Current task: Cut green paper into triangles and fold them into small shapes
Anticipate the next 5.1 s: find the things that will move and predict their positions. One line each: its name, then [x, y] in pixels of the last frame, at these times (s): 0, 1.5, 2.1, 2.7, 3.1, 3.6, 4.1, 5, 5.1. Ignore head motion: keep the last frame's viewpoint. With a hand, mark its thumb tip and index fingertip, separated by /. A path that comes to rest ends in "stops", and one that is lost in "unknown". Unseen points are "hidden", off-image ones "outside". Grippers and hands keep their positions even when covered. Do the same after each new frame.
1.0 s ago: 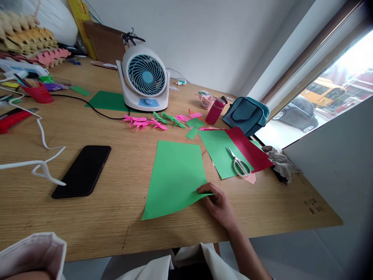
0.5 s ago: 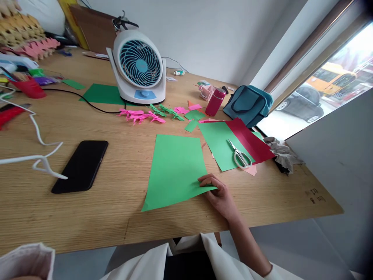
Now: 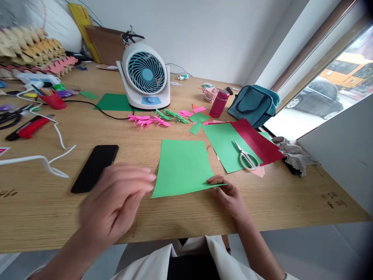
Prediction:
light green paper sheet: [183, 166] [174, 167] [177, 167] [176, 173] [175, 175] [176, 179] stops
left hand: [135, 194]/[146, 190] [159, 155]/[157, 145] [177, 154]/[173, 151] [174, 160]/[171, 154] [174, 160]/[171, 154] [176, 161]/[174, 154] [180, 165]/[176, 157] [182, 158]/[179, 160] [184, 159]/[180, 161]
right hand: [214, 186]/[210, 186] [197, 165]/[206, 170] [202, 159]/[201, 154] [201, 161]/[199, 158] [202, 161]/[200, 157] [202, 161]/[200, 158] [202, 162]/[200, 158] [202, 161]/[200, 157] [202, 159]/[201, 155]

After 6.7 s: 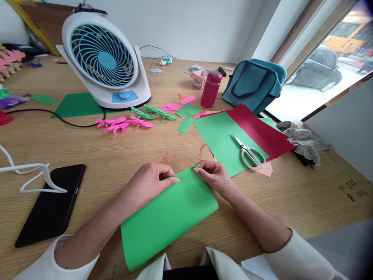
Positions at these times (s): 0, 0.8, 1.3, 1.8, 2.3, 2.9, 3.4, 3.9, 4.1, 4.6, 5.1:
light green paper sheet: [168, 215] [183, 172] [183, 171] [183, 170] [182, 170] [181, 169] [181, 168] [179, 168] [177, 176] [178, 188] [178, 189]
left hand: [179, 179]/[172, 186] [159, 156]/[153, 160] [156, 150]/[142, 159] [156, 151]/[143, 160] [155, 151]/[145, 160] [149, 154]/[144, 165] [149, 154]/[141, 163] [153, 151]/[144, 158] [155, 157]/[147, 162] [151, 172]/[149, 176] [149, 174]/[149, 171]
right hand: [192, 171]/[199, 176] [214, 152]/[216, 159] [214, 152]/[216, 158] [216, 151]/[217, 157] [218, 151]/[219, 156] [222, 150]/[223, 156] [222, 150]/[221, 155] [216, 151]/[216, 158] [209, 154]/[210, 160] [201, 164]/[201, 167] [200, 164]/[201, 165]

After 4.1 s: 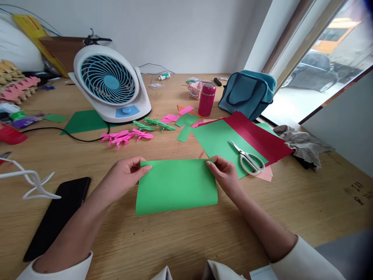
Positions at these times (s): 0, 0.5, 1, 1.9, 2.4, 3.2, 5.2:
light green paper sheet: [177, 185] [178, 197] [179, 198] [183, 199] [183, 200] [182, 201] [175, 199]
left hand: [154, 168]/[147, 173] [152, 182]/[150, 186] [150, 184]/[150, 181] [176, 190]/[179, 188] [179, 195]/[182, 189] [176, 203]/[181, 190] unknown
right hand: [206, 162]/[208, 168] [200, 171]/[201, 174] [200, 172]/[200, 173] [199, 172]/[193, 176] [191, 177]/[185, 183] [186, 181]/[177, 181] [179, 191]/[170, 184]

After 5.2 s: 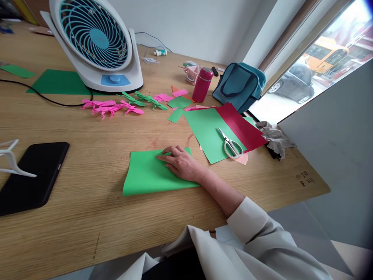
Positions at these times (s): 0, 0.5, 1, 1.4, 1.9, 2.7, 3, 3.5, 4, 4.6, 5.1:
right hand: [165, 165]/[158, 158] [165, 165]/[157, 158] [166, 164]/[159, 160] [170, 160]/[164, 159] [174, 155]/[168, 157] [176, 151]/[168, 153] [175, 152]/[166, 152] [176, 151]/[166, 152] [178, 151]/[165, 152] [176, 152]/[165, 153] [171, 161]/[161, 161]

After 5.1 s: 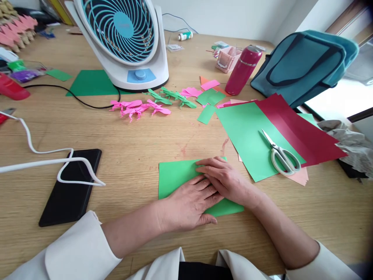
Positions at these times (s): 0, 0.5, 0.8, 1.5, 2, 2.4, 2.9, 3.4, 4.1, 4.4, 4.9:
left hand: [220, 225]/[224, 195] [218, 229]/[218, 204] [216, 232]/[220, 202] [219, 232]/[225, 198] [218, 237]/[227, 197] [216, 241]/[226, 201] [209, 252]/[223, 209] [208, 253]/[226, 215] [206, 256]/[217, 209] [184, 269]/[196, 216] [182, 238]/[184, 203]
right hand: [206, 177]/[194, 175] [199, 188]/[191, 175] [198, 188]/[190, 173] [203, 177]/[201, 157] [209, 170]/[203, 154] [210, 168]/[203, 154] [210, 169]/[202, 154] [210, 166]/[201, 151] [202, 177]/[183, 172] [200, 178]/[182, 172] [198, 179]/[180, 174]

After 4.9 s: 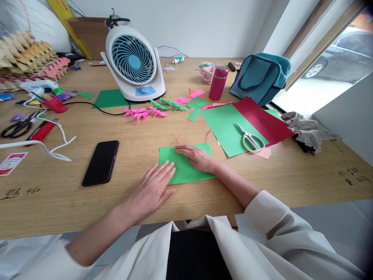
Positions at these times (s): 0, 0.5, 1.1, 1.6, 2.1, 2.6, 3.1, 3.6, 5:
light green paper sheet: [186, 165] [187, 164] [186, 163] [185, 163] [185, 163] [183, 160] [181, 122] [188, 139] [179, 148]
left hand: [174, 189]/[176, 170] [180, 173]/[181, 159] [180, 173]/[182, 158] [181, 172]/[181, 156] [187, 175]/[185, 158] [175, 146]/[178, 143] [140, 127]/[153, 124] [167, 139]/[177, 137] [170, 147]/[170, 137]
right hand: [186, 156]/[173, 152] [173, 165]/[170, 152] [171, 187]/[176, 163] [196, 182]/[200, 163] [203, 185]/[203, 163] [198, 175]/[193, 167] [204, 136]/[200, 139] [202, 141]/[197, 140] [192, 148]/[191, 146]

